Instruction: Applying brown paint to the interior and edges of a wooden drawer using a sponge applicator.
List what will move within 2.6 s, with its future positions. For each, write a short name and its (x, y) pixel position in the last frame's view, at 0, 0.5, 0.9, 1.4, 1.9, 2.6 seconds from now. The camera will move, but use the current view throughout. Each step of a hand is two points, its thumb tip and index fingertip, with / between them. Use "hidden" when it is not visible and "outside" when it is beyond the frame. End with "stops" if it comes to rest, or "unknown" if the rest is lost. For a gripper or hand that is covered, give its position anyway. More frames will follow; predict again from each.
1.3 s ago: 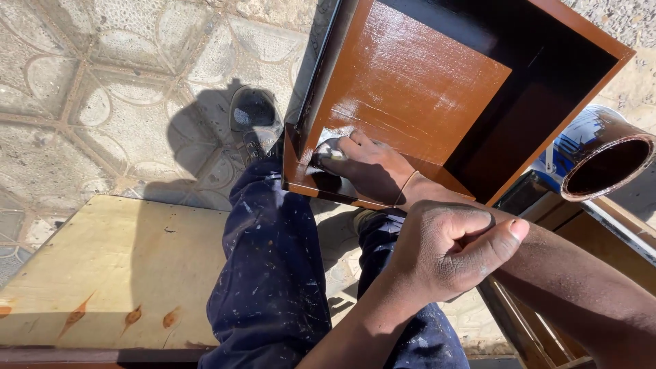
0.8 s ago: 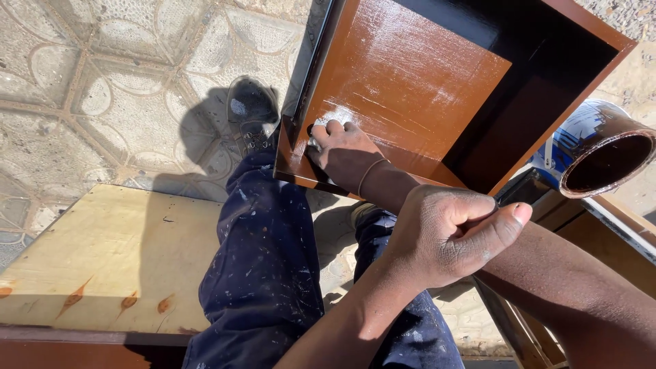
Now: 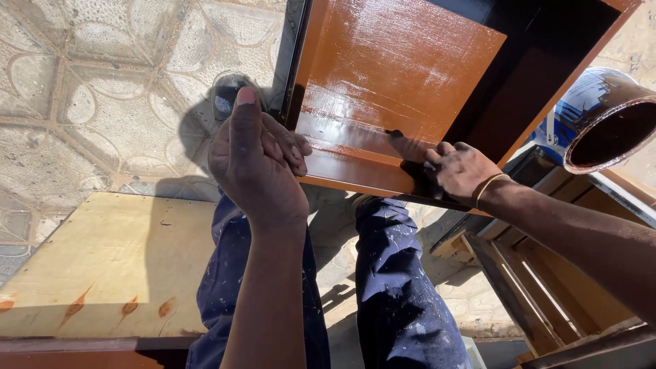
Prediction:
paint-soaked sponge applicator: (430, 176) (321, 126) (401, 156) (325, 122) (345, 135) (420, 171)
left hand: (247, 97)/(280, 157) (199, 100)/(233, 145) (176, 105)/(215, 153) (181, 97)/(218, 148) (196, 81)/(229, 139) (228, 71)/(256, 128)
right hand: (442, 182)/(451, 182) (312, 119)/(304, 122) (390, 155)/(392, 141) (318, 117)/(328, 112) (347, 131)/(336, 127) (431, 180)/(419, 173)

